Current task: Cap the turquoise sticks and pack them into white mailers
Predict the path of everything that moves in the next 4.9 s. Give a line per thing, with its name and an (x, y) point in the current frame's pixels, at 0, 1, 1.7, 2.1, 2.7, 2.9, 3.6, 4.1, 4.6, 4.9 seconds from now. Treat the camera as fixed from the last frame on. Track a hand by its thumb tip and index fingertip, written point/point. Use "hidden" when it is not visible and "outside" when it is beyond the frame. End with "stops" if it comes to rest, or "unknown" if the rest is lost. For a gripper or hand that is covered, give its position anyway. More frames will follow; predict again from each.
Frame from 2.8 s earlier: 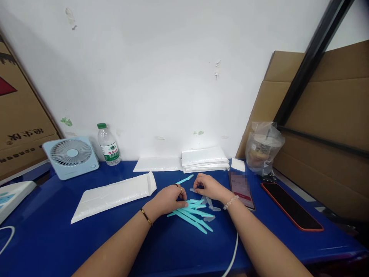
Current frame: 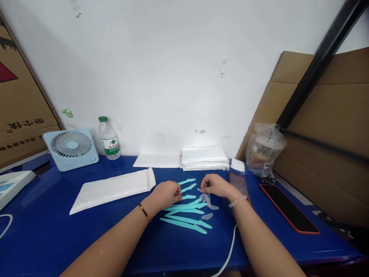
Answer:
left hand: (182, 199)/(179, 199) (189, 203)/(187, 204) (185, 197)/(185, 197) (186, 204)/(186, 200) (181, 196)/(180, 200) (181, 195)/(180, 200) (180, 195)/(179, 199) (185, 198)/(185, 194) (184, 198)/(183, 203) (183, 197)/(182, 202)
right hand: (201, 190)/(202, 191) (203, 199)/(202, 196) (195, 195)/(196, 194) (203, 200)/(201, 196) (205, 193)/(203, 193) (204, 192)/(203, 190) (203, 195)/(202, 197) (201, 194)/(199, 192) (207, 199)/(208, 197) (199, 200)/(199, 199)

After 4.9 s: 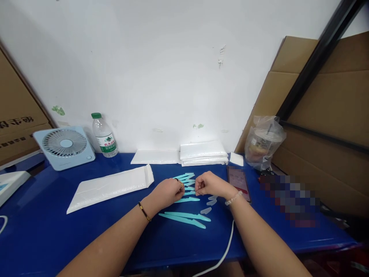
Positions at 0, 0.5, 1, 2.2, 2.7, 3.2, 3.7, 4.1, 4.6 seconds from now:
left hand: (182, 192)/(181, 197) (182, 200)/(182, 200) (184, 180)/(183, 184) (183, 179)/(182, 183) (182, 179)/(182, 184) (189, 201)/(190, 195) (186, 198)/(183, 198) (182, 188)/(180, 189) (181, 184)/(181, 180)
right hand: (197, 194)/(198, 193) (210, 197)/(209, 195) (204, 167)/(206, 169) (199, 172)/(197, 171) (194, 176)/(193, 174) (211, 198)/(208, 193) (208, 187)/(208, 188) (202, 186)/(202, 186) (203, 190)/(199, 186)

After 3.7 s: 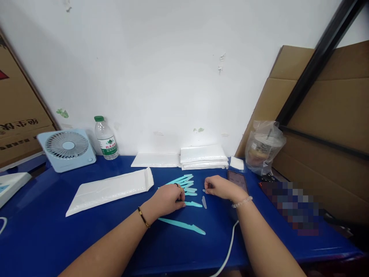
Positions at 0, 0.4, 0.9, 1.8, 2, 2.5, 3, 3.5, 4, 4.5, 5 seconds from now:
white bubble mailer: (110, 189) (110, 189) (110, 189) (110, 189) (110, 189) (110, 189) (110, 189) (110, 189) (110, 189) (113, 189) (157, 189)
bunch of turquoise sticks: (184, 185) (184, 185) (184, 185) (184, 185) (184, 185) (183, 188) (184, 197) (182, 218) (209, 271) (232, 214) (223, 190)
turquoise stick: (183, 225) (183, 225) (183, 225) (183, 179) (185, 179) hidden hidden hidden hidden hidden hidden
clear plastic cap: (204, 202) (204, 202) (204, 202) (198, 170) (194, 175) hidden hidden hidden hidden hidden hidden
left hand: (185, 203)/(183, 202) (182, 193)/(180, 193) (181, 188)/(181, 184) (184, 181)/(181, 182) (185, 181)/(182, 183) (182, 199)/(181, 182) (183, 199)/(183, 194) (199, 201)/(192, 211) (208, 272)/(194, 267) (129, 203)/(127, 167) (160, 201)/(159, 179)
right hand: (208, 192)/(208, 193) (202, 191)/(202, 191) (203, 195)/(199, 191) (203, 168)/(203, 170) (197, 173)/(198, 175) (189, 198)/(186, 177) (195, 197)/(189, 192) (173, 190)/(175, 198) outside/(185, 275) (212, 191)/(207, 188) (218, 163)/(209, 164)

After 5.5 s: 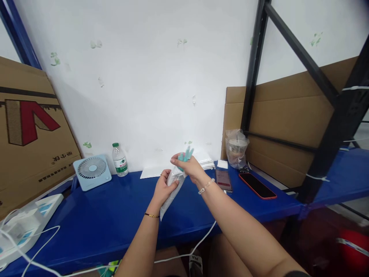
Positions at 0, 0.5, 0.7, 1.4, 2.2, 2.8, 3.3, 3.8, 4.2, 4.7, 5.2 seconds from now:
white bubble mailer: (172, 189) (165, 186) (176, 197) (171, 210) (176, 159) (194, 156) stops
white bubble mailer: (154, 172) (154, 172) (154, 172) (154, 172) (154, 172) (154, 172) (161, 172) (163, 191) (172, 180) (142, 177) (144, 188)
bunch of turquoise sticks: hidden hidden hidden hidden hidden hidden hidden hidden (191, 204) (190, 189) (188, 193)
left hand: (178, 181)/(174, 174) (169, 185)/(167, 169) (172, 201)/(179, 185) (176, 237)/(177, 228) (163, 211)/(155, 197) unknown
right hand: (173, 160)/(175, 159) (173, 172)/(165, 164) (192, 202)/(188, 202) (185, 229)/(183, 225) (193, 151)/(193, 153) (178, 175)/(171, 168) (173, 165)/(169, 164) (189, 189)/(185, 191) (190, 186)/(186, 190) (194, 177)/(195, 187) (194, 178)/(196, 186)

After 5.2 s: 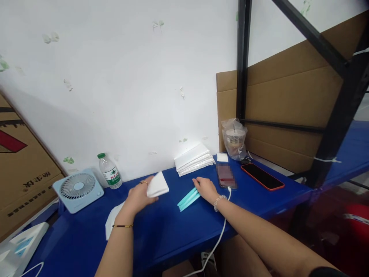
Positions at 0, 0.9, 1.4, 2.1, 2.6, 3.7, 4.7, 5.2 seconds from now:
white bubble mailer: (137, 204) (137, 213) (139, 211) (148, 170) (135, 212) (132, 216) stops
bunch of turquoise sticks: (190, 199) (195, 194) (192, 191) stops
left hand: (158, 199)/(154, 178) (196, 200)/(194, 195) (162, 211)/(163, 189) (139, 158)/(138, 156) (158, 205)/(159, 187) (187, 191)/(184, 192) (182, 192)/(181, 192) (186, 193)/(185, 194)
right hand: (193, 180)/(197, 188) (200, 192)/(198, 191) (199, 190)/(198, 189) (198, 190)/(199, 190) (196, 186)/(196, 185) (198, 187)/(199, 186) (200, 185)/(202, 184) (202, 189)/(203, 187)

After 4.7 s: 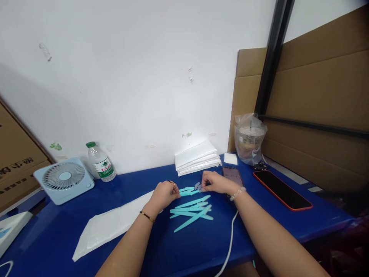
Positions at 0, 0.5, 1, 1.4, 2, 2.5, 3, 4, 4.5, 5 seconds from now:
turquoise stick: (194, 215) (194, 215) (194, 215) (194, 215) (194, 215) (194, 215) (194, 215) (178, 180) (179, 183) hidden
left hand: (179, 196)/(178, 196) (183, 199)/(182, 199) (187, 204)/(184, 203) (183, 196)/(181, 198) (191, 209)/(188, 212) (189, 211)/(186, 211) (181, 197)/(179, 200) (175, 182)/(176, 186) (176, 183)/(178, 185) (182, 188)/(181, 178)
right hand: (201, 190)/(203, 189) (203, 196)/(204, 194) (201, 204)/(202, 201) (201, 191)/(203, 191) (205, 205)/(205, 200) (206, 213)/(205, 207) (204, 195)/(205, 194) (204, 169)/(202, 169) (198, 174)/(202, 178) (196, 178)/(198, 181)

